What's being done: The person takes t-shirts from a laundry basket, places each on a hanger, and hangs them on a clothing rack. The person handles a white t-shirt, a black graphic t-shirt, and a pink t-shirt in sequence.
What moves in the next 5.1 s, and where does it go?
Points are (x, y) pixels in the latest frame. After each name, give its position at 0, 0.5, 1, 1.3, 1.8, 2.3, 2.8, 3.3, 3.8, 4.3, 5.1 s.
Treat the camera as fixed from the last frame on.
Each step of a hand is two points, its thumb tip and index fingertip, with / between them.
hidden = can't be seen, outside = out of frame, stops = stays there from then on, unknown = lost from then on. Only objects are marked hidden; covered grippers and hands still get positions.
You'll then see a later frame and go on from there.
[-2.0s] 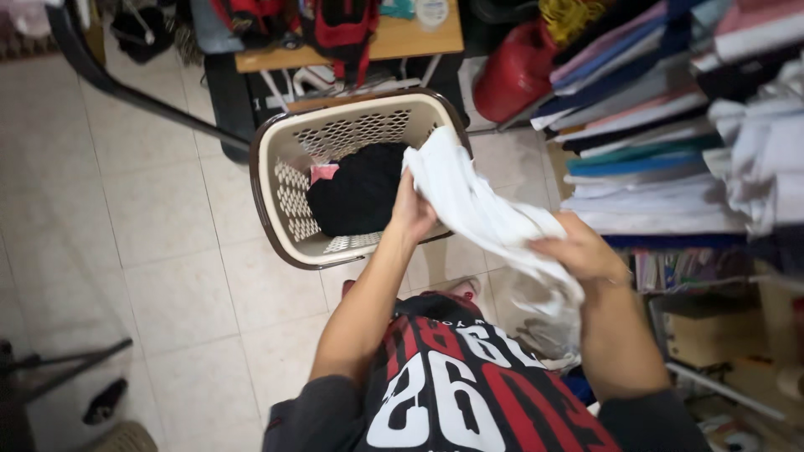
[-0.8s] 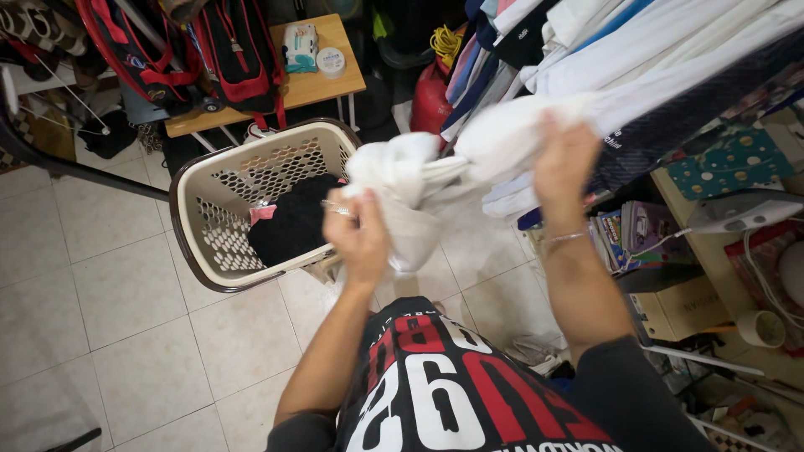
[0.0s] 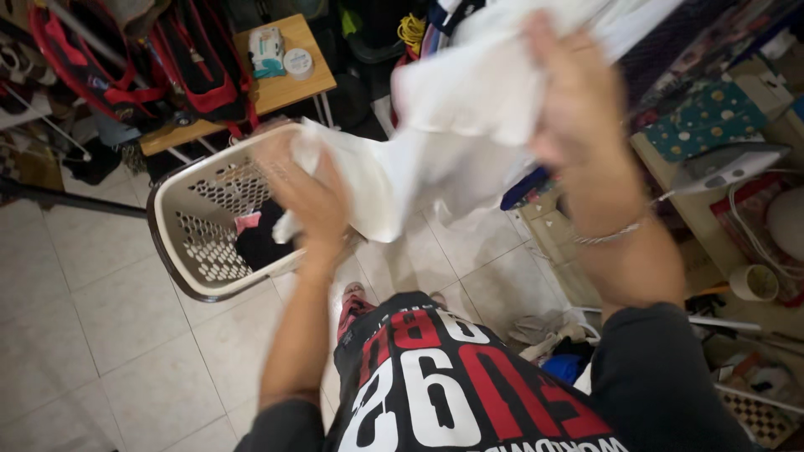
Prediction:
white printed t-shirt: (440, 138) (398, 121) (363, 209) (358, 210) (354, 208) (426, 205) (431, 212) (436, 200) (440, 198) (433, 201) (466, 170)
left hand: (330, 150)/(300, 140) (409, 177)/(420, 176) (432, 176)/(427, 180) (439, 193)/(433, 191) (433, 182)/(433, 190) (406, 170)/(417, 172) (428, 179)/(435, 183) (398, 181)/(397, 171) (427, 191)/(421, 165) (413, 179)/(420, 174) (377, 192)/(379, 178)
right hand: (541, 26)/(528, 39) outside (447, 179)/(436, 171) (449, 172)/(443, 183) (459, 178)/(455, 190) (489, 178)/(474, 185) (447, 192)/(452, 195) (500, 151)/(495, 154) (475, 173)/(469, 165) (484, 172)/(461, 159) (618, 114)/(617, 101)

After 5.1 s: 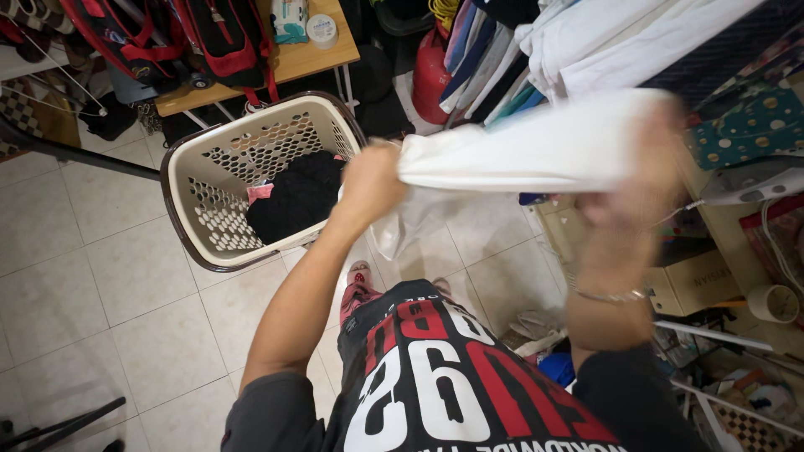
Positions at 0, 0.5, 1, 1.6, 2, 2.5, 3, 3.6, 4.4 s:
white printed t-shirt: (490, 161) (454, 165) (435, 201) (449, 160) (443, 177) (474, 153) (435, 156) (429, 192) (401, 189)
left hand: (395, 175)/(398, 161) (465, 119)/(457, 116) (427, 112)/(434, 100) (426, 130)/(440, 129) (428, 125)/(463, 127) (426, 200)/(419, 174) (438, 134)/(448, 143) (409, 199)/(399, 174) (414, 119)/(429, 128)
right hand: (659, 115)/(659, 101) (519, 195)/(557, 144) (466, 173)/(457, 154) (494, 152)/(469, 133) (484, 145)/(478, 116) (573, 85)/(564, 88) (447, 163)/(459, 139) (439, 164)/(418, 165) (448, 201)/(447, 181)

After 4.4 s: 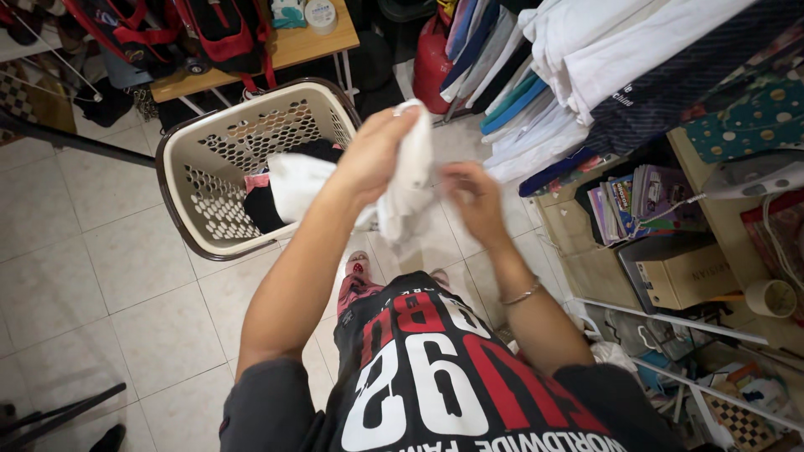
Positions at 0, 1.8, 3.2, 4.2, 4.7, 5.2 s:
white printed t-shirt: (400, 182) (334, 127) (439, 136) (476, 158) (490, 162) (468, 179)
left hand: (413, 109)/(428, 119) outside (313, 46)/(332, 55) (427, 169)/(452, 122) (447, 113)/(449, 112) (474, 96)/(460, 99)
right hand: (449, 194)/(447, 174) (476, 213)/(483, 197) (613, 125)/(618, 116) (528, 57)/(491, 70) (545, 76)/(509, 85) (498, 144)/(523, 84)

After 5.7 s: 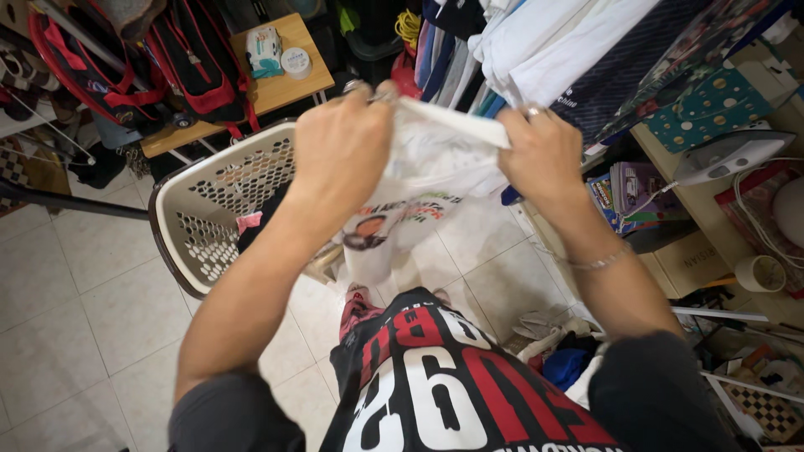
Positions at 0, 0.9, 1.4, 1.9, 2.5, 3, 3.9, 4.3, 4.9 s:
white printed t-shirt: (425, 176) (462, 194) (581, 231) (676, 280) (685, 258) (465, 189) (437, 177) (417, 196) (443, 174)
yellow plastic hanger: hidden hidden hidden outside outside (649, 263) (549, 134) (517, 118) (434, 93)
left hand: (383, 109)/(385, 94) (394, 146)/(392, 137) (674, 155)/(650, 151) outside/(801, 182) (779, 183)/(771, 175) (518, 70)/(503, 60) (484, 80)/(476, 47) (431, 77)/(421, 58) (344, 83)/(341, 80)
right hand: (506, 133)/(500, 121) (556, 175)/(539, 164) outside outside outside (682, 320)/(682, 310) (477, 213)/(485, 179) (464, 207)/(479, 184) (552, 171)/(582, 164)

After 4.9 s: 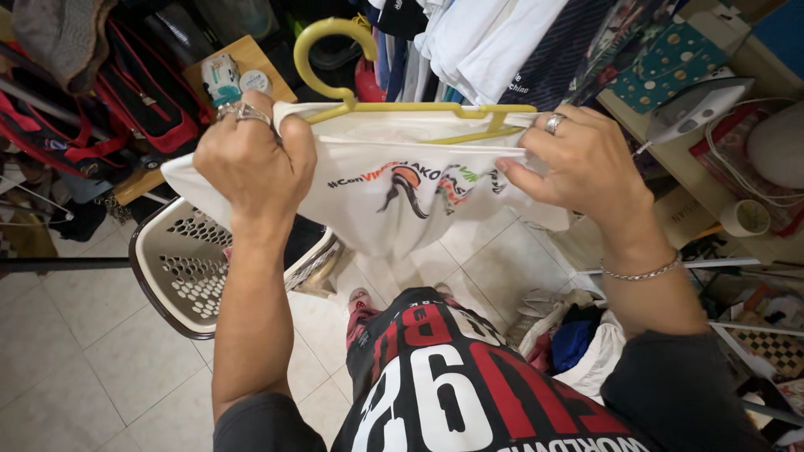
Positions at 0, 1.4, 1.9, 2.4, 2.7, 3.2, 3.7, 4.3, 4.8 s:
white printed t-shirt: (396, 188) (408, 197) (418, 186) (430, 197) (418, 205) (418, 199) (438, 188) (424, 191) (409, 191)
yellow plastic hanger: (371, 110) (371, 111) (374, 117) (400, 117) (423, 109) (459, 95) (438, 105) (416, 110) (428, 109)
left hand: (278, 117)/(274, 114) (285, 129)/(290, 145) (289, 128)/(293, 140) (330, 112)/(324, 125) (351, 121)/(324, 134) (204, 89)/(212, 109) (342, 134)/(314, 128) (320, 117)/(311, 131) (231, 114)/(254, 131)
right hand: (505, 165)/(532, 154) (531, 150)/(536, 143) (554, 138)/(581, 137) (567, 90)/(560, 86) (542, 126)/(548, 130) (566, 112)/(581, 121) (547, 113)/(572, 117) (524, 131)/(554, 133) (535, 125)/(562, 126)

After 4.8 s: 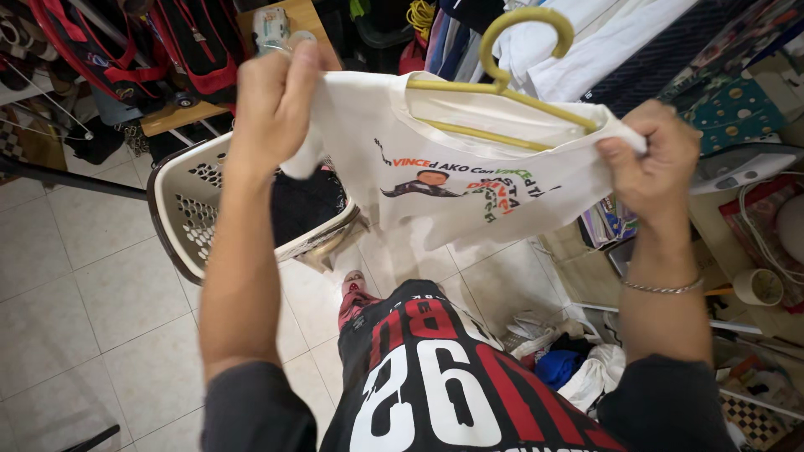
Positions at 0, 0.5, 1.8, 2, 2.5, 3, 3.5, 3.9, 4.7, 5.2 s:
white printed t-shirt: (459, 176) (473, 180) (414, 163) (405, 167) (380, 169) (391, 177) (455, 153) (483, 150) (503, 164) (494, 158)
yellow plastic hanger: (500, 98) (509, 97) (416, 63) (398, 70) (338, 70) (381, 82) (517, 55) (575, 68) (611, 73) (618, 64)
left hand: (311, 56)/(326, 80) (350, 95)/(322, 93) (251, 80)/(230, 91) (243, 86)/(222, 100) (180, 117)/(159, 141) (242, 106)/(208, 139) (262, 98)/(278, 109) (341, 179)/(353, 185) (374, 191)/(377, 182) (316, 185)/(300, 174)
right hand: (597, 140)/(622, 149) (618, 133)/(633, 141) (604, 159)/(565, 169) (575, 156)/(545, 159) (601, 167)/(596, 145) (657, 154)/(659, 154) (531, 17)/(530, 24) (589, 50)/(602, 64) (644, 57)/(649, 59) (654, 49)/(658, 57)

